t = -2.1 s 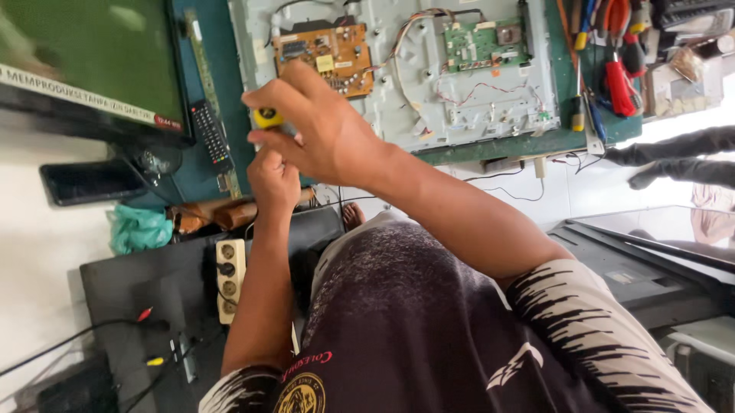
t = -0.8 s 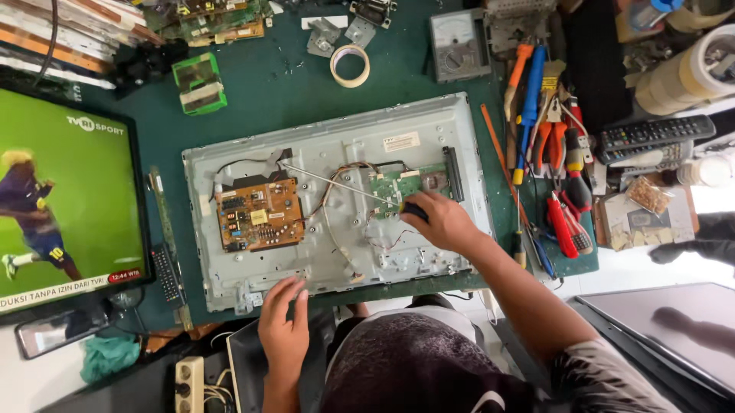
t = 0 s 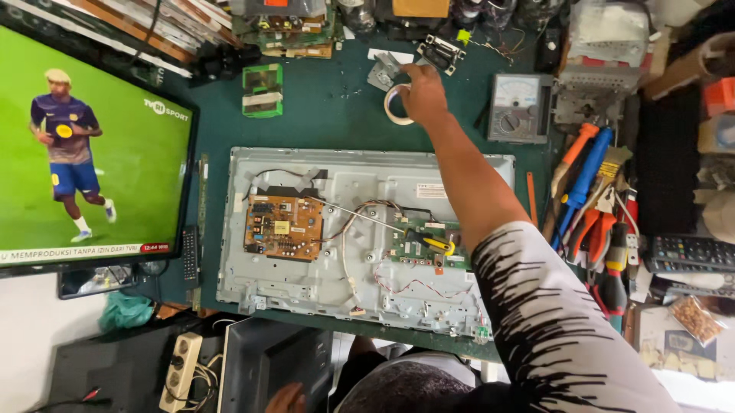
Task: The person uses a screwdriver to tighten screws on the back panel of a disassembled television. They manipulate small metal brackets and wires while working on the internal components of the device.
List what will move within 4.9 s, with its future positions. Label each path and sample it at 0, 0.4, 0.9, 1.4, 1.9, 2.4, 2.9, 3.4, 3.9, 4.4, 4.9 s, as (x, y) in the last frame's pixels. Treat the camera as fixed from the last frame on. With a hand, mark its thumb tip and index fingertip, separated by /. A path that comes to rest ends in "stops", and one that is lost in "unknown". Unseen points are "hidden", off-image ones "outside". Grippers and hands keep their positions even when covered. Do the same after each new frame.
small metal bracket: (387, 65) (395, 71) (453, 176) (447, 347) (459, 340) (467, 337) (465, 330) (459, 329) stops
left hand: (305, 388)/(303, 376) (303, 412)/(303, 402) (305, 374)/(308, 362) (320, 359)/(326, 351) (330, 381)/(335, 372) (430, 354)/(440, 340) (445, 336)/(448, 323) (439, 338)/(442, 325) (440, 338)/(442, 325) (441, 335)/(446, 321) (435, 331)/(441, 321)
right hand: (399, 86)/(401, 65) (405, 78)/(405, 75) (484, 184)/(487, 189) (456, 356)/(461, 357) (467, 347)/(469, 345) (466, 347)/(469, 346) (461, 345)/(465, 343) (456, 347)/(459, 345) stops

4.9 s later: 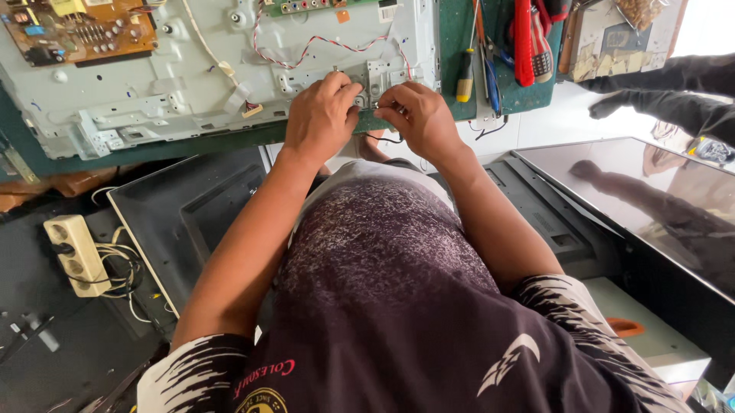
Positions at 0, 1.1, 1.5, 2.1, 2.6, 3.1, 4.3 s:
long screwdriver with yellow and black handle: hidden outside outside (359, 37) (471, 29) (488, 154) (544, 138)
left hand: (353, 106)/(356, 90) (371, 114)/(358, 77) (369, 101)/(362, 62) outside outside outside (278, 28)/(275, 11)
right hand: (377, 108)/(384, 105) (391, 61)/(398, 32) outside (390, 59)/(390, 30) (479, 29)/(476, 24) (497, 155)/(494, 148) (538, 136)/(538, 128)

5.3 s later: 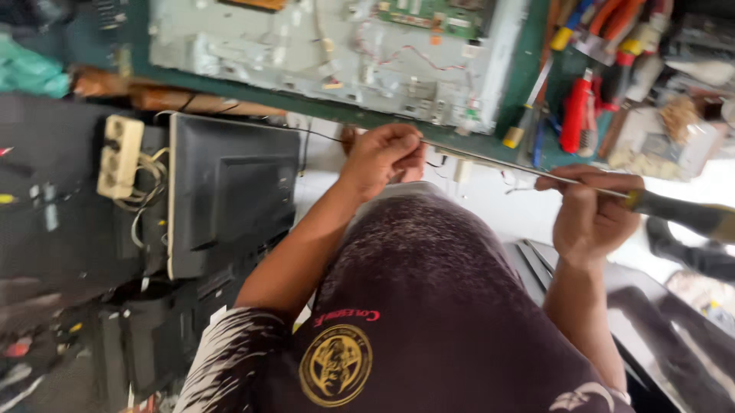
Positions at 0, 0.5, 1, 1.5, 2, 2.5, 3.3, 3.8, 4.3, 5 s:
long screwdriver with yellow and black handle: (614, 196) (587, 156) (580, 115) (544, 94) (618, 102) (575, 102) (522, 65) (514, 51) (513, 34) (543, 16)
small screw: (421, 140) (445, 125) (446, 108) (434, 97) (420, 70) (457, 81) hidden hidden hidden hidden
left hand: (413, 139)/(418, 134) (437, 126)/(444, 122) (439, 110)/(446, 110) (424, 97)/(433, 93) (437, 104)/(438, 70) (445, 134)/(449, 112) (442, 131)/(446, 110) (443, 129)/(447, 108) (449, 120)/(447, 92) (527, 48)/outside
right hand: (582, 183)/(588, 183) (587, 155)/(604, 141) (586, 114)/(601, 103) (562, 89)/(574, 79) (555, 88)/(570, 93) (509, 86)/(506, 81) (473, 74)/(494, 85) (482, 68)/(490, 70) (490, 59)/(491, 55) (572, 48)/outside

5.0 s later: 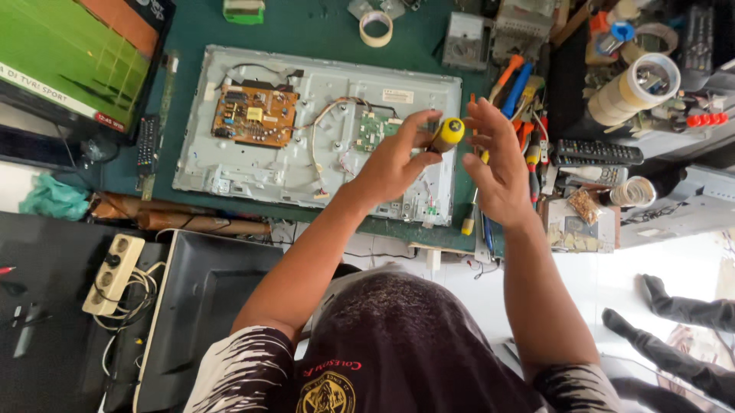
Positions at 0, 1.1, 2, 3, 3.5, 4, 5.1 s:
long screwdriver with yellow and black handle: (443, 139) (449, 156) (499, 233) (488, 250) (487, 265) (487, 263) (486, 247)
left hand: (440, 156)/(438, 113) (427, 180)/(433, 174) (325, 22)/(327, 20) (313, 31)/(318, 29) (333, 36)/(332, 32) (332, 37)/(333, 30) (319, 16)/(320, 15)
right hand: (465, 153)/(471, 108) (426, 164)/(462, 118) (517, 240)/(514, 236) (488, 246)/(492, 245) (483, 261)/(484, 256) (482, 254)/(483, 255) (482, 244)/(490, 238)

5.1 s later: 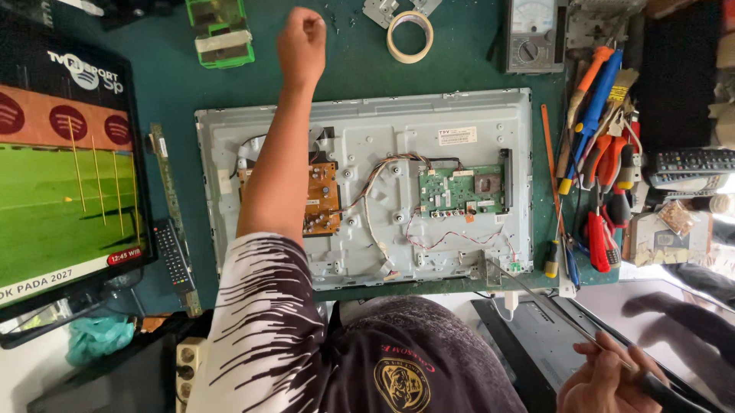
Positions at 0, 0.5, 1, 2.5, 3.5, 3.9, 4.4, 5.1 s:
long screwdriver with yellow and black handle: (620, 361) (624, 354) (674, 410) (575, 302) (724, 402) (662, 404) (679, 394) (686, 407)
small screw: (312, 23) (438, 258) (466, 302) hidden (473, 278) (468, 271) (459, 279) (484, 287)
left hand: (321, 27)/(322, 25) (429, 261)/(431, 256) (460, 301)/(463, 298) (489, 305)/(477, 281) (466, 277)/(468, 268) (463, 275)/(466, 270) (452, 279)/(457, 278) (480, 283)/(485, 287)
right hand: (612, 354)/(622, 349) (612, 346)/(628, 347) (636, 392)/(657, 399) (540, 309)/(545, 304) (653, 386)/(661, 379) (602, 382)/(622, 385) (618, 374)/(636, 375) (595, 371)/(606, 376)

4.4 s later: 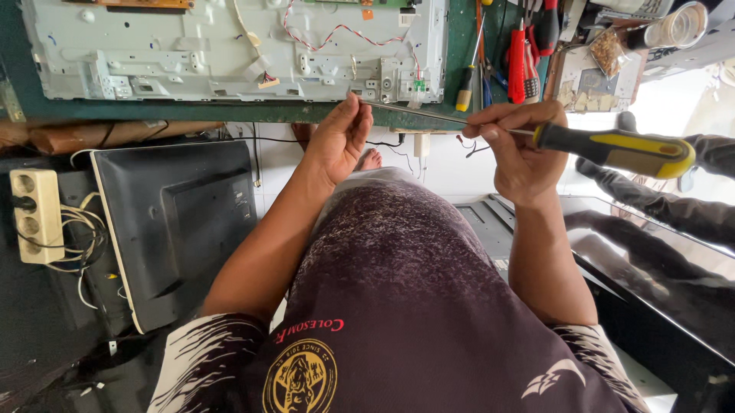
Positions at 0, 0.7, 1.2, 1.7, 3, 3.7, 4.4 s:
long screwdriver with yellow and black handle: (546, 137) (550, 149) (511, 87) (488, 68) (467, 64) (461, 47) (453, 31)
small screw: (359, 101) (386, 111) (386, 85) (384, 83) (383, 87) (386, 84) hidden
left hand: (351, 99)/(358, 100) (380, 103)/(390, 114) (384, 100)/(378, 102) (384, 100)/(381, 104) (383, 100)/(378, 104) (362, 71)/(361, 62) (460, 61)/(467, 1)
right hand: (485, 125)/(505, 125) (462, 129)/(472, 129) (442, 85)/(442, 84) (423, 76)/(426, 75) (411, 68)/(416, 65) (420, 61)/(419, 68) (429, 59)/(434, 62)

